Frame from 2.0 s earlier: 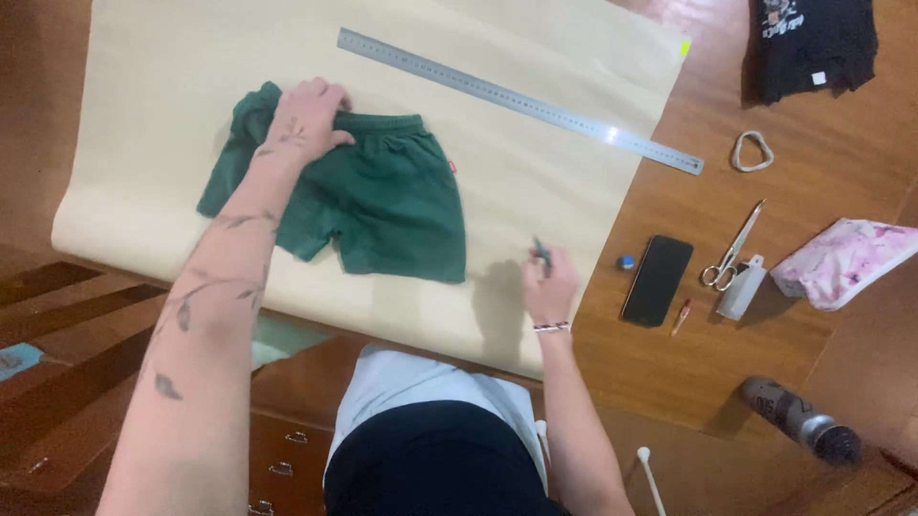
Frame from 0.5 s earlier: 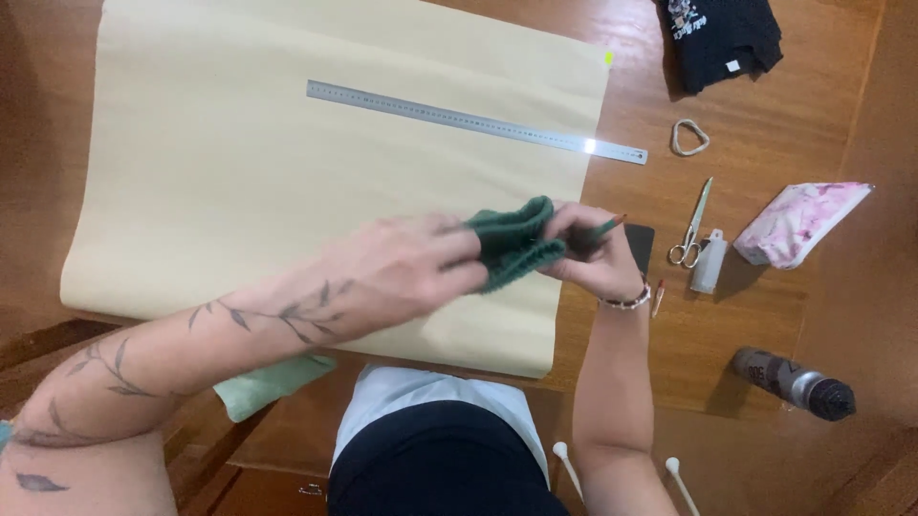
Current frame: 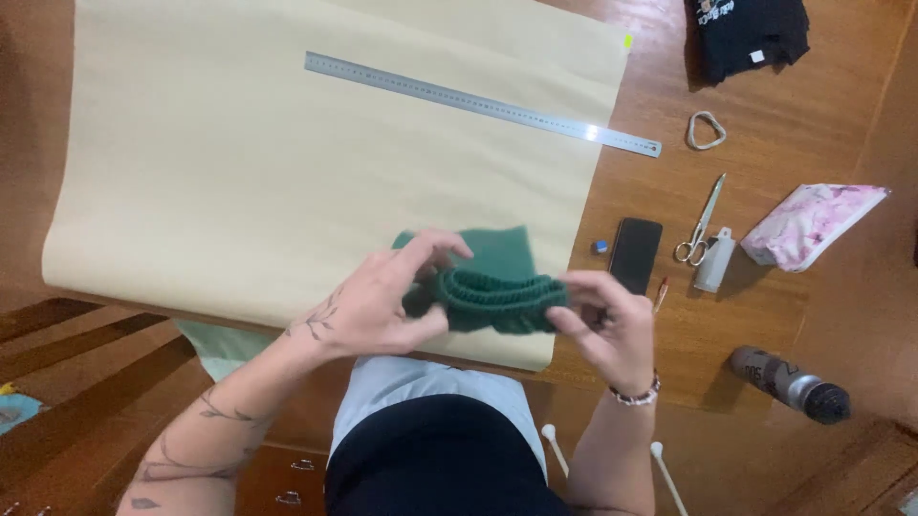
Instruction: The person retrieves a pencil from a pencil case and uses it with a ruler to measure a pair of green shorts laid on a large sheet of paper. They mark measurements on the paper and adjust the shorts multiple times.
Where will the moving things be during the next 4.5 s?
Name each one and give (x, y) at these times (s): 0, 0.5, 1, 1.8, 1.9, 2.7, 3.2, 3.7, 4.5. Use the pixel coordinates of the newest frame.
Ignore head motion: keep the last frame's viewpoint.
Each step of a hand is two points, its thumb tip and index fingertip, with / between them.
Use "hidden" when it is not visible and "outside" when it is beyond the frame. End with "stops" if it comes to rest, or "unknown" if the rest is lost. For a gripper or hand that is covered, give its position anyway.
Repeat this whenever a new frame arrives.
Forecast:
green shorts: (485, 284) (480, 217) (478, 217) (478, 214) (479, 212) (478, 218) (477, 221) (476, 218) (474, 226)
green pencil: (576, 185) (552, 156) (545, 266) (520, 281) (522, 279) (534, 289) (529, 291) (546, 283) (543, 143)
left hand: (447, 308)/(475, 243) (461, 154)/(459, 130) (401, 260)/(411, 240) (399, 245)/(421, 241) (399, 247)/(422, 243) (426, 268)/(425, 251) (415, 287)/(413, 265) (412, 250)/(400, 241) (431, 233)/(418, 229)
right hand: (551, 303)/(561, 271) (532, 166)/(548, 151) (523, 266)/(535, 273) (506, 286)/(515, 288) (504, 289)/(516, 289) (511, 289)/(516, 289) (508, 292)/(516, 294) (526, 285)/(531, 284) (511, 170)/(528, 159)

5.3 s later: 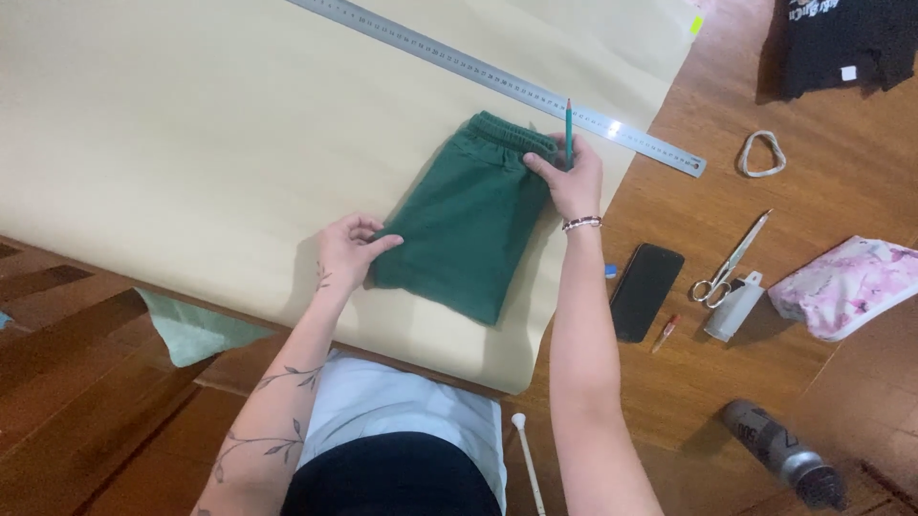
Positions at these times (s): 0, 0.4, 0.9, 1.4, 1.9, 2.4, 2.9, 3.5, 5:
green shorts: (465, 219) (465, 217) (468, 216) (472, 214) (483, 216) (543, 190) (546, 185) (543, 183) (508, 207)
green pencil: (569, 136) (605, 157) (604, 224) (560, 273) (536, 301) (594, 295) (599, 296) (594, 283) (653, 231)
left hand: (400, 238)/(379, 226) (392, 235)/(381, 222) (390, 215)/(389, 206) (514, 126)/(483, 97) (535, 161)/(520, 151) (597, 125)/(598, 108) (598, 116)/(598, 94) (555, 102)/(552, 72) (440, 162)/(432, 151)
right hand: (524, 157)/(548, 138) (575, 152)/(585, 147) (585, 222)/(586, 216) (536, 273)/(540, 287) (505, 298)/(527, 321) (561, 285)/(575, 310) (570, 282)/(580, 302) (558, 281)/(577, 298) (622, 219)/(629, 240)

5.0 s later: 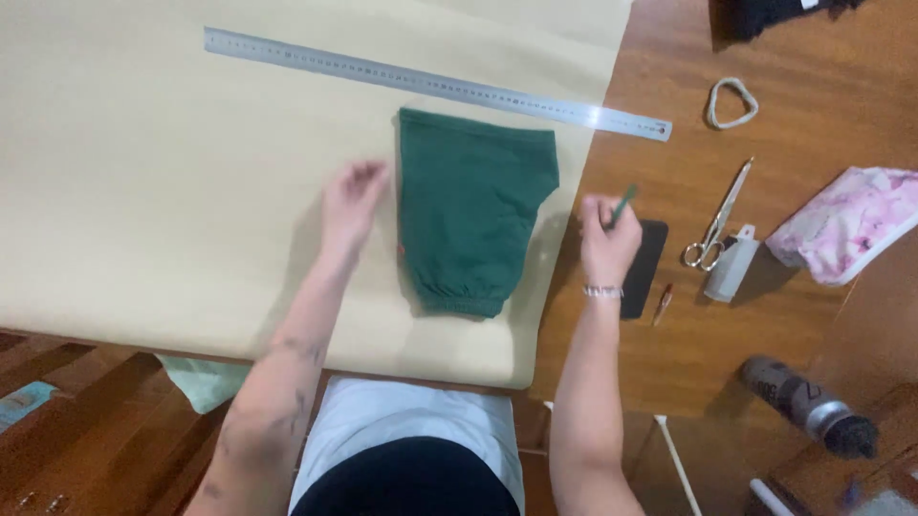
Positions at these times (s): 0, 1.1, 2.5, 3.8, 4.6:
green shorts: (470, 209) (415, 342) (490, 211) (485, 202) (502, 157)
green pencil: (621, 208) (489, 451) (633, 90) (583, 148) (605, 91)
long steel ruler: (440, 86) (440, 86) (415, 81) outside outside
left hand: (392, 178)/(383, 168) (338, 316)/(388, 288) (457, 166)/(440, 113) (439, 146)/(423, 130) (447, 87)/(448, 68)
right hand: (588, 201)/(598, 221) (468, 451)/(451, 414) (603, 107)/(621, 90) (552, 154)/(567, 154) (582, 100)/(590, 104)

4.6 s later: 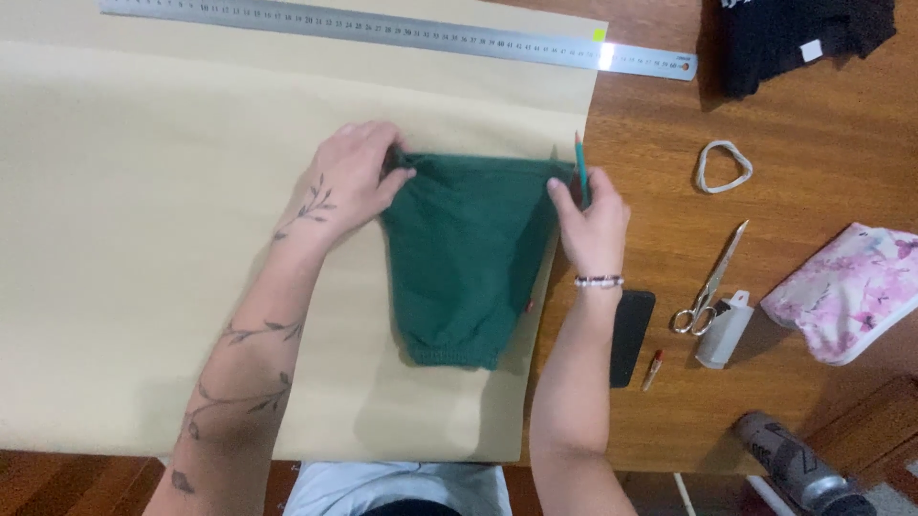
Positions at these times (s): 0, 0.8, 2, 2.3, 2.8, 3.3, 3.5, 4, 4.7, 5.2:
green shorts: (469, 254) (484, 217) (484, 214) (478, 210) (487, 208) (479, 203) stops
green pencil: (582, 171) (618, 137) (532, 229) (526, 238) (533, 238) (607, 308) (582, 330) (557, 344) (543, 350) (539, 368)
left hand: (404, 176)/(403, 155) (426, 137)/(401, 139) (476, 138)/(444, 112) (488, 122)/(471, 114) (484, 108)/(474, 103) (421, 137)/(440, 125) (440, 215)/(459, 194) (410, 312)/(412, 304) (408, 379)/(408, 378) (425, 378)/(422, 378)
right hand: (557, 182)/(566, 183) (579, 138)/(589, 139) (520, 229)/(536, 225) (518, 239)/(529, 230) (541, 241)/(539, 232) (605, 292)/(597, 283) (577, 318)/(568, 312) (546, 351)/(551, 340) (550, 373)/(566, 365) (579, 78)/(581, 65)

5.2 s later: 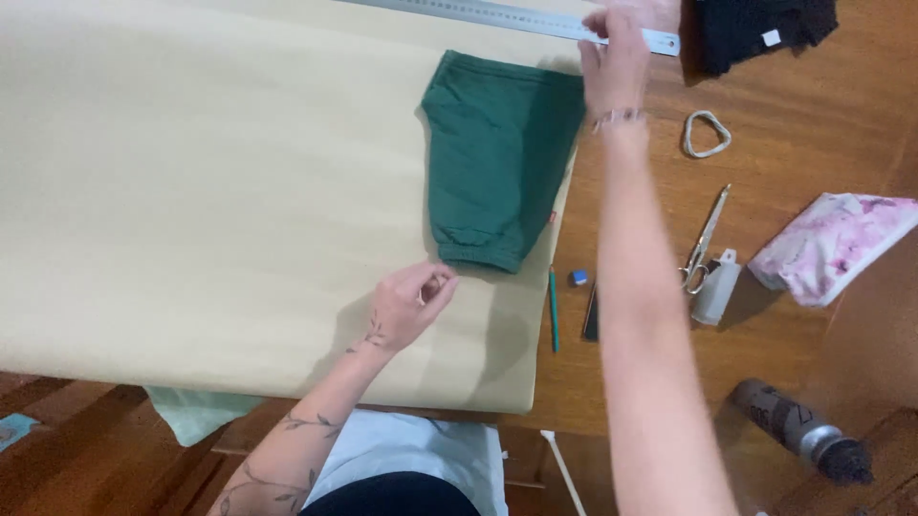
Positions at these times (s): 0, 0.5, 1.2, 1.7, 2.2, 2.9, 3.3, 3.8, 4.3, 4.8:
green pencil: (554, 308) (554, 308) (554, 308) (554, 308) (554, 308) (554, 308) (554, 308) (559, 285) (519, 342) (514, 351)
long steel ruler: (495, 14) (525, 18) (448, 263) (485, 339) (483, 323) (470, 320) (470, 321) (474, 319) (463, 317) (462, 321)
left hand: (452, 281)/(449, 282) (394, 264)/(362, 225) (285, 248)/(248, 202) (250, 252)/(240, 222) (350, 334)/(348, 303) (358, 332)/(349, 294) (368, 334)/(347, 287) stops
right hand: (585, 45)/(586, 32) (575, 36)/(587, 27) (602, 323)/(608, 300) (565, 380)/(573, 364) (563, 362)/(572, 345) (557, 354)/(567, 338) (556, 355)/(571, 339) (556, 296)/(564, 285) (512, 339)/(516, 321) (511, 344)/(515, 329)

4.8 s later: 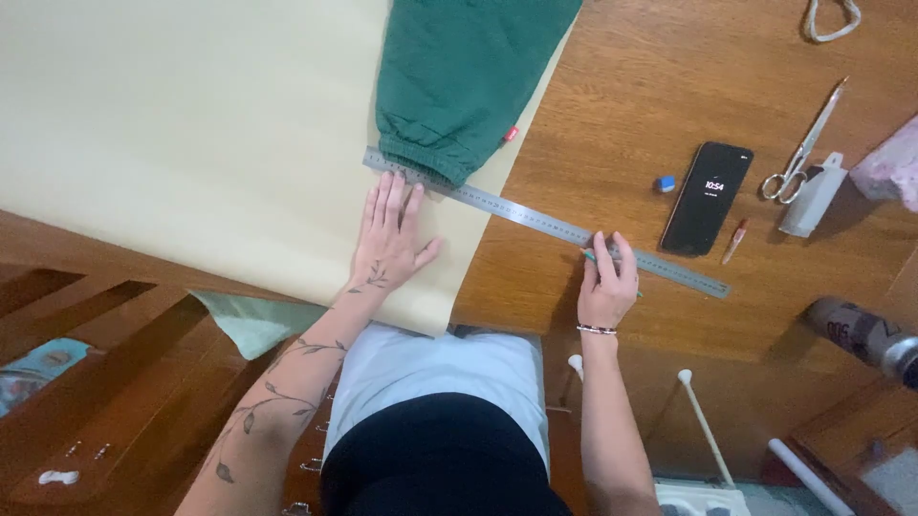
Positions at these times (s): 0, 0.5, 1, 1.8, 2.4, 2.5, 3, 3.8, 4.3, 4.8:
green pencil: (594, 258) (619, 250) (700, 222) (628, 263) (631, 267) (631, 266) (624, 266) stops
long steel ruler: (545, 224) (552, 222) (577, 222) stops
black smartphone: (706, 199) (706, 199) (721, 187) stops
left hand: (443, 238)/(421, 185) (449, 235)/(427, 183) (476, 237)/(452, 190) (469, 235)/(454, 187) (465, 232)/(453, 188) stops
right hand: (591, 252)/(598, 235) (609, 247)/(630, 232) (685, 219)/(705, 207) (608, 247)/(623, 229) (608, 249)/(624, 231) (608, 249)/(624, 230) (609, 247)/(623, 229) (610, 248)/(623, 231) (610, 247)/(623, 231) (608, 247)/(624, 242)

